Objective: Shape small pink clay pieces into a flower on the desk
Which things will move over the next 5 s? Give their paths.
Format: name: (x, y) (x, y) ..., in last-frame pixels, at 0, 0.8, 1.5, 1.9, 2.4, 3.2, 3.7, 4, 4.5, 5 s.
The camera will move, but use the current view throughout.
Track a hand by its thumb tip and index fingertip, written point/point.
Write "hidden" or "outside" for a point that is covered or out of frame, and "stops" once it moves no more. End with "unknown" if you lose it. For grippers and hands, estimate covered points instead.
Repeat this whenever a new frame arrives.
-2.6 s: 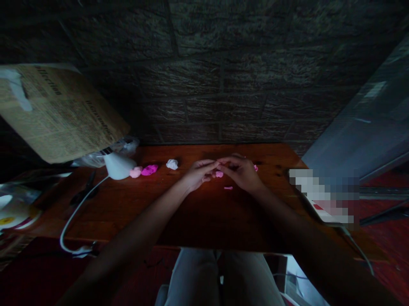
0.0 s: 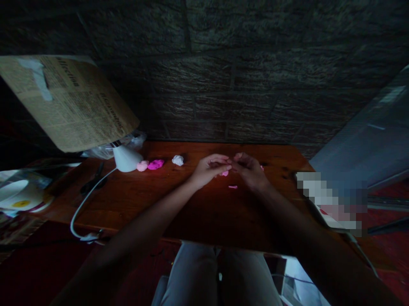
left hand: (233, 168)/(229, 160) (230, 163)/(230, 157) (227, 160)/(227, 159) stops
right hand: (227, 161)/(234, 161) (229, 158)/(230, 156) (226, 161)/(230, 158) (227, 160)/(230, 158) (229, 159)/(230, 158) (227, 160)/(226, 161) (226, 161)/(224, 163) (228, 159)/(226, 161) (227, 160)/(224, 163) (226, 160)/(223, 164)

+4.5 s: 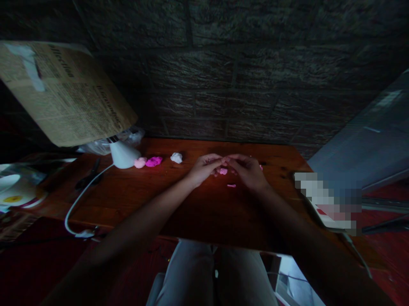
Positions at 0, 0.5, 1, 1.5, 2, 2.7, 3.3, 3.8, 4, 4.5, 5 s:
thin pink clay roll: (231, 185) (231, 185) (231, 185) (231, 185) (231, 185) (234, 186) (234, 174) (230, 167) (228, 163) (225, 159) (225, 158)
tiny pink clay petal: (225, 159) (224, 158) (226, 158) (225, 158) (227, 160) (235, 154) (232, 155) (233, 155) (234, 154) (230, 157) (228, 158)
left hand: (227, 160)/(225, 163) (228, 158)/(223, 164) (228, 158)/(226, 164) (228, 161)/(226, 163) (229, 163)/(228, 164) (236, 187)/(236, 187) (236, 177)/(237, 176) (232, 169)/(231, 167) (230, 168)/(229, 164) (227, 163)/(225, 159) (227, 164)/(225, 159)
right hand: (226, 158)/(223, 161) (226, 159)/(222, 162) (226, 158)/(224, 160) (226, 158)/(224, 160) (227, 157)/(225, 164) (234, 153)/(235, 148) (233, 154)/(232, 152) (233, 156)/(232, 150) (234, 155)/(234, 150) (229, 158)/(229, 155) (227, 160)/(228, 156)

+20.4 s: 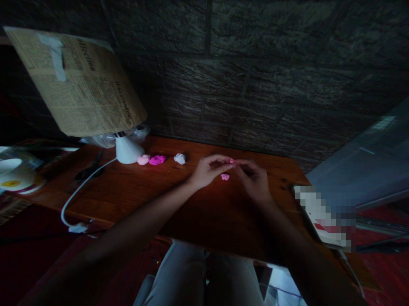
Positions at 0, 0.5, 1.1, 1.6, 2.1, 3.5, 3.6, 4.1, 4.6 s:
pink clay lump: (225, 177) (225, 177) (225, 177) (225, 177) (225, 177) (225, 177) (225, 177) (225, 172) (229, 167)
thin pink clay roll: (231, 162) (229, 162) (230, 162) (230, 162) (231, 162) (231, 166) (227, 173) (226, 189) (226, 189)
tiny pink clay petal: (231, 161) (229, 162) (230, 161) (230, 161) (231, 159) (230, 164) (226, 171) (223, 189) (223, 189)
left hand: (233, 167)/(232, 162) (230, 165)/(229, 162) (231, 167)/(229, 162) (232, 169)/(230, 159) (230, 164)/(231, 162) (227, 166)/(227, 162) (225, 170)/(226, 165) (227, 175)/(229, 171) (229, 171)/(229, 163)
right hand: (233, 166)/(230, 163) (232, 167)/(229, 165) (232, 167)/(229, 163) (230, 168)/(227, 164) (229, 168)/(227, 166) (231, 172)/(229, 172) (229, 178)/(228, 179) (229, 184)/(230, 187) (230, 171)/(228, 169)

